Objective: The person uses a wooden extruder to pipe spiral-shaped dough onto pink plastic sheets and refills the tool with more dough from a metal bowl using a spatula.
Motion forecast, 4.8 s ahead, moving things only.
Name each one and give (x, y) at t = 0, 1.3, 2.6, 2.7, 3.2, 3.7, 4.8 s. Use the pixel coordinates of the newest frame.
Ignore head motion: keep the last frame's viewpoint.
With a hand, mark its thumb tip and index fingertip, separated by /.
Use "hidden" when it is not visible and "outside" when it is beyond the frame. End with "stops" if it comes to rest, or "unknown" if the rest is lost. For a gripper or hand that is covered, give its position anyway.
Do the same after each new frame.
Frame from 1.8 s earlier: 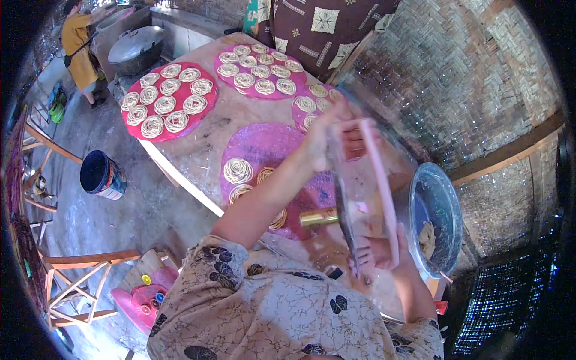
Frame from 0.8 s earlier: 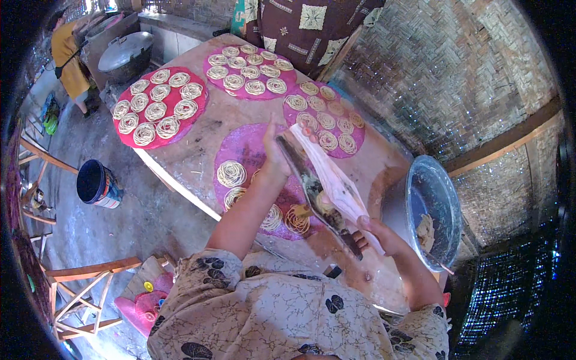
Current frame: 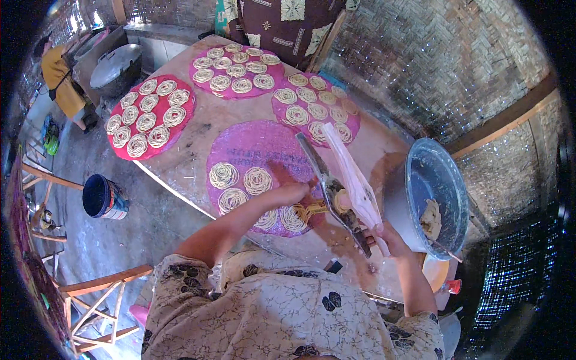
dark wooden extruder handle with brass barrel: (331, 196) (339, 187) (344, 176) (345, 175) (343, 174) (360, 182) (371, 191)
pale wooden extruder plunger: (357, 189) (377, 178) (358, 166) (363, 167) (360, 167) (380, 184) (393, 198)
left hand: (311, 186)/(316, 193) (299, 79)/(350, 95) (307, 101)/(333, 112) (315, 109)/(337, 123) (324, 169)/(325, 171) (305, 194)/(310, 180) (320, 185)/(326, 183)
right hand: (379, 225)/(359, 228) (395, 196)/(357, 213) (380, 194)/(368, 210) (382, 197)/(369, 209) (374, 204)/(361, 205) (384, 216)/(362, 214) (391, 230)/(370, 221)

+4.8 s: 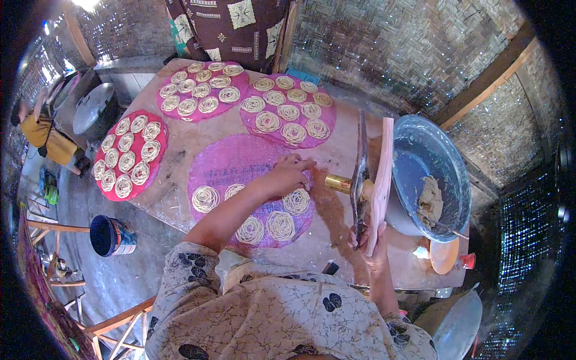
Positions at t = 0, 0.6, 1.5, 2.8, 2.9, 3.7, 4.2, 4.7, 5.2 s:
dark wooden extruder handle with brass barrel: (356, 184) (283, 176) (262, 179) (295, 160) (295, 159) (285, 153) (285, 153) (306, 147) (307, 145)
pale wooden extruder plunger: (381, 187) (299, 163) (271, 167) (309, 151) (308, 151) (293, 141) (294, 142) (319, 139) (319, 136)
left hand: (302, 188)/(308, 185) (222, 99)/(249, 110) (199, 122)/(214, 129) (265, 187)/(263, 171) (265, 185)/(262, 168) (228, 102)/(245, 113) (225, 97)/(243, 111) (269, 99)/(289, 104) (300, 144)/(302, 150)
right hand: (385, 222)/(361, 216) (329, 180)/(312, 198) (304, 175)/(313, 203) (332, 176)/(324, 186) (334, 177)/(325, 188) (320, 147)/(327, 174) (321, 147)/(328, 175) (345, 153)/(343, 172) (344, 151)/(342, 172)

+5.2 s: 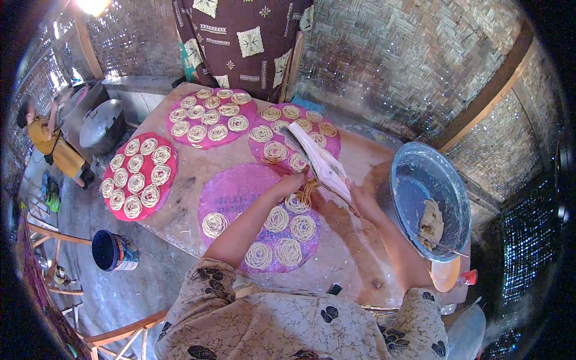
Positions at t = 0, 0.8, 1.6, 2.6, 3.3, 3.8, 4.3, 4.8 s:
dark wooden extruder handle with brass barrel: (313, 175) (277, 211) (364, 249) (401, 136) (394, 195) (392, 139) (427, 154) (426, 160)
pale wooden extruder plunger: (325, 166) (293, 197) (424, 241) (417, 218) (393, 247) (383, 194) (406, 195) (368, 141)
thin wooden spatula: (453, 251) (453, 251) hidden hidden (426, 237) (473, 212) (500, 208) (522, 234)
scoop of dough: hidden hidden hidden hidden (398, 238) (431, 205) (455, 156) (467, 177)
left hand: (306, 172)/(308, 178) (311, 227)/(316, 205) (365, 260)/(369, 250) (412, 141)/(407, 139) (396, 204)/(395, 199) (401, 166)/(400, 149) (447, 176)/(449, 159) (431, 171)/(435, 146)
right hand: (349, 181)/(347, 200) (351, 219)/(348, 231) (410, 256)/(418, 223) (430, 243)/(430, 241) (418, 241)/(415, 242) (460, 222)/(453, 216) (465, 206)/(459, 192) (475, 209)/(476, 194)

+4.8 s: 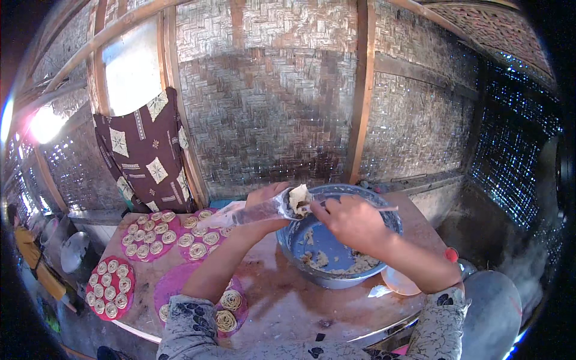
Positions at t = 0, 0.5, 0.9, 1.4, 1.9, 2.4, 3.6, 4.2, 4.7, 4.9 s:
dark wooden extruder handle with brass barrel: (286, 204) (286, 204) (266, 191) (257, 200) (254, 198) (193, 196) (150, 302) (153, 294) (157, 280) (154, 279)
pale wooden extruder plunger: (223, 217) (225, 218) (252, 233) (211, 237) (211, 239) (217, 245) (136, 277) (158, 264) (159, 262) (154, 265)
thin wooden spatula: (342, 209) (346, 200) (344, 197) (341, 208) (296, 211) (357, 266) hidden hidden hidden hidden
scoop of dough: (298, 198) (296, 201) (271, 187) (263, 197) (262, 196) (195, 191) hidden hidden hidden hidden
left hand: (297, 210)/(290, 188) (292, 210)/(284, 193) (277, 198)/(272, 188) (272, 208)/(270, 198) (265, 199)/(261, 192) (212, 204)/(207, 196) (160, 317)/(160, 303) (114, 271)/(121, 247) (121, 257)/(131, 245) (119, 264)/(127, 254)
right hand: (337, 216)/(326, 204) (336, 212)/(323, 199) (354, 205)/(345, 193) (346, 216)/(328, 199) (310, 229)/(303, 212) (351, 260)/(354, 250) (143, 306)/(132, 262) (189, 275)/(193, 304) (167, 257)/(181, 282) (157, 263)/(176, 280)

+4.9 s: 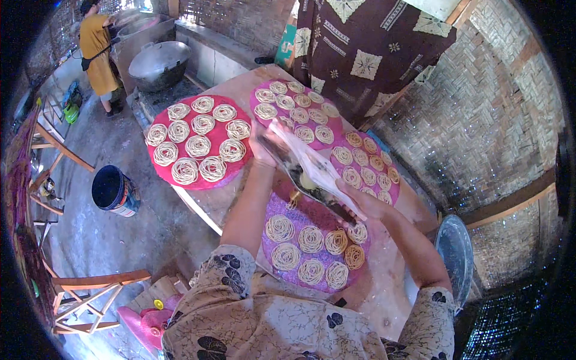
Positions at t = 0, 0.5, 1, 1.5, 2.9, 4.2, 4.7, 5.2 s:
dark wooden extruder handle with brass barrel: (301, 184) (303, 177) (304, 176) (294, 180) (322, 180) (324, 188) (328, 188) (318, 184)
pale wooden extruder plunger: (317, 169) (317, 162) (319, 165) (315, 173) (343, 183) (337, 183) (344, 183) (335, 184)
left hand: (247, 122)/(275, 120) (245, 109)/(275, 109) (250, 108)/(277, 112) (251, 124)/(276, 135) (279, 203)/(281, 195) (280, 123)/(299, 131) (293, 115)/(311, 128) (286, 113)/(314, 125)
right hand: (341, 182)/(331, 206) (346, 181)/(332, 201) (345, 185)/(336, 205) (334, 190)/(318, 210) (355, 213)/(335, 220) (362, 200)/(353, 223) (365, 202)/(356, 223) (353, 207)/(338, 219)

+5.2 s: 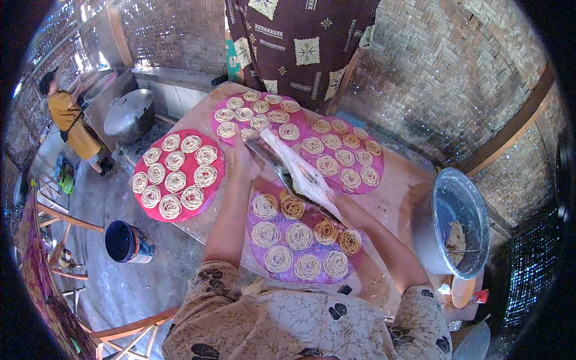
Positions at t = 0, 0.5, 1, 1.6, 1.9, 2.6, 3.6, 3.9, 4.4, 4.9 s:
dark wooden extruder handle with brass barrel: (288, 182) (291, 177) (298, 181) (326, 186) (332, 188) (353, 192) (176, 225) (142, 246) (155, 245) (155, 245)
pale wooden extruder plunger: (304, 176) (307, 173) (315, 178) (345, 185) (353, 185) (374, 191) (175, 201) (127, 231) (143, 226) (143, 228)
left hand: (237, 126)/(266, 128) (244, 155)/(258, 161) (278, 183)/(281, 187) (283, 213)/(282, 208) (278, 218)/(279, 210) (277, 205)/(275, 197) (193, 212)/(187, 202) (142, 232)/(139, 229) (157, 230)/(153, 227) (155, 231)/(152, 229)
right hand: (330, 193)/(322, 209) (331, 193)/(321, 208) (336, 198)/(323, 216) (360, 206)/(338, 218) (366, 209)/(342, 223) (384, 215)/(354, 227) (309, 202)/(310, 196) (303, 195)/(303, 191) (297, 198)/(298, 192) (283, 210)/(282, 200)

